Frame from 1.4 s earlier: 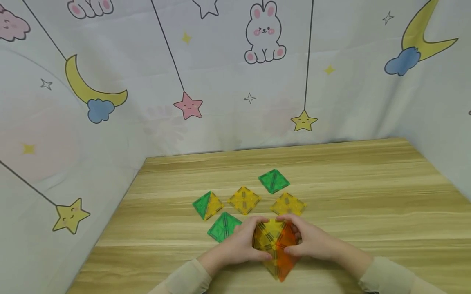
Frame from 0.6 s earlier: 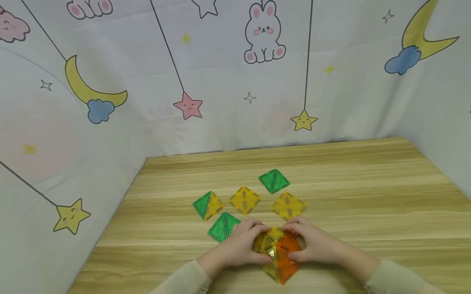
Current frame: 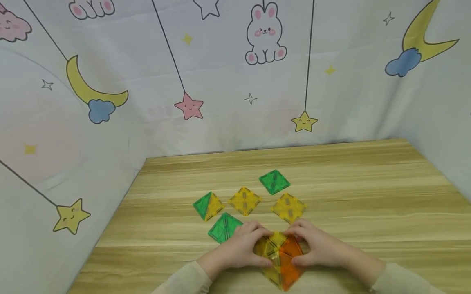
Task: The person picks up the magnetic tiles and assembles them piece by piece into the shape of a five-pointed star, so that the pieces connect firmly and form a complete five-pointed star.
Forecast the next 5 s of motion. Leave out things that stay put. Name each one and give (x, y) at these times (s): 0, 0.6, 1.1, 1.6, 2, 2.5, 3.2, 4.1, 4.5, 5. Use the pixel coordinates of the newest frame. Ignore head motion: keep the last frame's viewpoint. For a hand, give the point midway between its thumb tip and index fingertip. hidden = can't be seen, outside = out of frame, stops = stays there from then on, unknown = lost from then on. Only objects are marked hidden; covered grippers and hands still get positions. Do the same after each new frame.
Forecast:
yellow magnetic tile piece: (288, 207) (288, 207) (288, 209) (285, 210) (285, 210) (284, 208) (278, 218) (279, 227) (280, 227) (291, 224)
left hand: (269, 246) (271, 212) (274, 207) (275, 208) (275, 209) (272, 202) (265, 205) (269, 215) (269, 214) (262, 208)
right hand: (281, 245) (292, 210) (290, 207) (288, 208) (287, 208) (285, 200) (280, 205) (276, 208) (274, 212) (285, 208)

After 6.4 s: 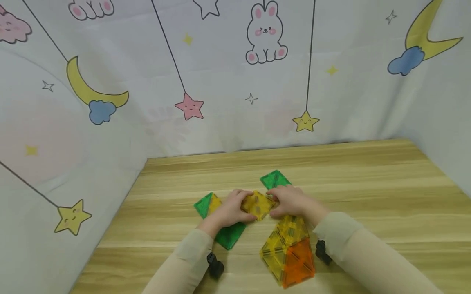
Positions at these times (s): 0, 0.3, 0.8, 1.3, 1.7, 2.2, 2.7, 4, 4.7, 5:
yellow and orange pentagonal magnetic tile assembly: (288, 256) (288, 256) (288, 256) (288, 256) (288, 256) (288, 256) (288, 256) (296, 263) (294, 260) (297, 253)
yellow magnetic tile piece: (292, 227) (292, 227) (292, 227) (292, 227) (292, 227) (292, 227) (292, 227) (296, 234) (297, 232) (305, 227)
yellow magnetic tile piece: (258, 205) (258, 205) (257, 205) (257, 204) (259, 205) (261, 215) (263, 228) (271, 246) (272, 240) (278, 231)
left hand: (251, 203) (250, 204) (249, 204) (249, 202) (248, 197) (246, 204) (251, 215) (255, 234) (254, 227) (250, 224)
right hand: (263, 201) (262, 203) (260, 203) (259, 201) (261, 193) (260, 199) (262, 210) (276, 217) (286, 217) (297, 213)

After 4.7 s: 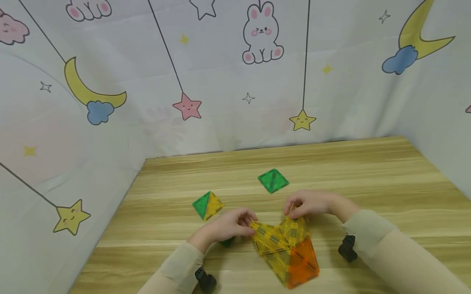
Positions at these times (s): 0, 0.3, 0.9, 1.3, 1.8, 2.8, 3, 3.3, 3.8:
yellow and orange pentagonal magnetic tile assembly: (291, 256) (294, 250) (315, 235) (319, 232) (320, 228) stops
yellow magnetic tile piece: (294, 229) (301, 224) (330, 217) (333, 214) (334, 210) stops
yellow magnetic tile piece: (269, 238) (273, 228) (298, 209) (302, 207) (302, 206) (302, 201) stops
green magnetic tile piece: (227, 242) (227, 242) (227, 242) (228, 230) (228, 230) (242, 230) (247, 229) stops
left hand: (252, 225) (248, 222) (239, 219) (231, 219) (223, 223) (237, 223) (241, 222) (244, 221) (237, 226)
right hand: (283, 214) (294, 211) (326, 204) (331, 201) (328, 196) (297, 192) (288, 198) (276, 205) (257, 226)

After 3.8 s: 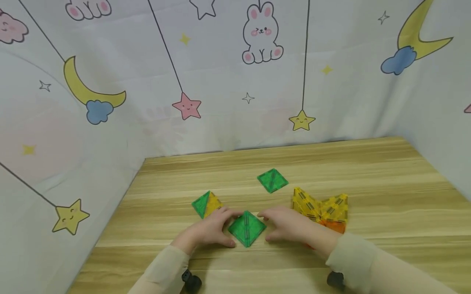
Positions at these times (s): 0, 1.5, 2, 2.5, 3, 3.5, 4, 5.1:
green magnetic tile piece: (247, 229) (247, 225) (250, 225) (260, 218) (266, 212) (277, 217) (291, 225) (297, 229)
left hand: (236, 225) (237, 221) (242, 216) (250, 204) (254, 203) (263, 217) (276, 224) (282, 224)
right hand: (257, 225) (251, 222) (256, 216) (261, 209) (266, 201) (281, 208) (293, 216) (304, 221)

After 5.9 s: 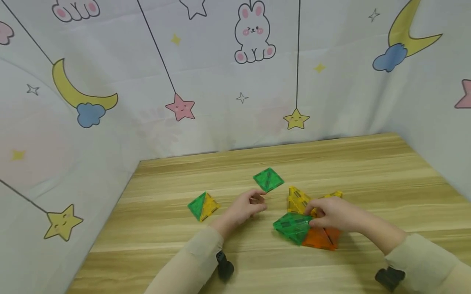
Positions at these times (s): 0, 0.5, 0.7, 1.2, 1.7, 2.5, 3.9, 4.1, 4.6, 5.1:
green magnetic tile piece: (293, 228) (293, 226) (294, 226) (292, 228) (292, 229) (283, 230) stops
green magnetic tile piece: (268, 180) (269, 179) (268, 180) (257, 193) (251, 204) (248, 210) (241, 220) (241, 221) (240, 218) (242, 209)
left hand: (263, 198) (264, 190) (264, 191) (250, 206) (243, 217) (242, 208) (231, 217) (232, 218) (233, 214) (234, 201)
right hand: (300, 218) (302, 218) (303, 218) (302, 216) (298, 214) (274, 205) (246, 216) (245, 216) (245, 213) (244, 200)

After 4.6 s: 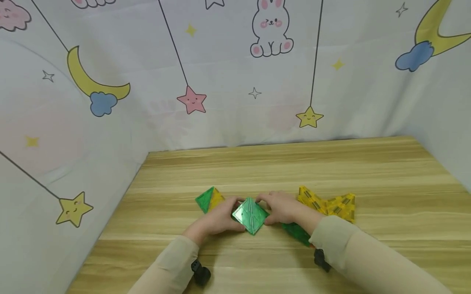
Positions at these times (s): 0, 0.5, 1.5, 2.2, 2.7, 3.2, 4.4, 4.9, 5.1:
green magnetic tile piece: (250, 216) (253, 207) (292, 203) (314, 219) (321, 230) (328, 238) (325, 247) stops
left hand: (242, 211) (244, 198) (280, 193) (305, 216) (310, 226) (315, 235) (310, 242) stops
right hand: (255, 211) (254, 198) (288, 203) (311, 219) (319, 229) (324, 237) (320, 239) (327, 247) (327, 245)

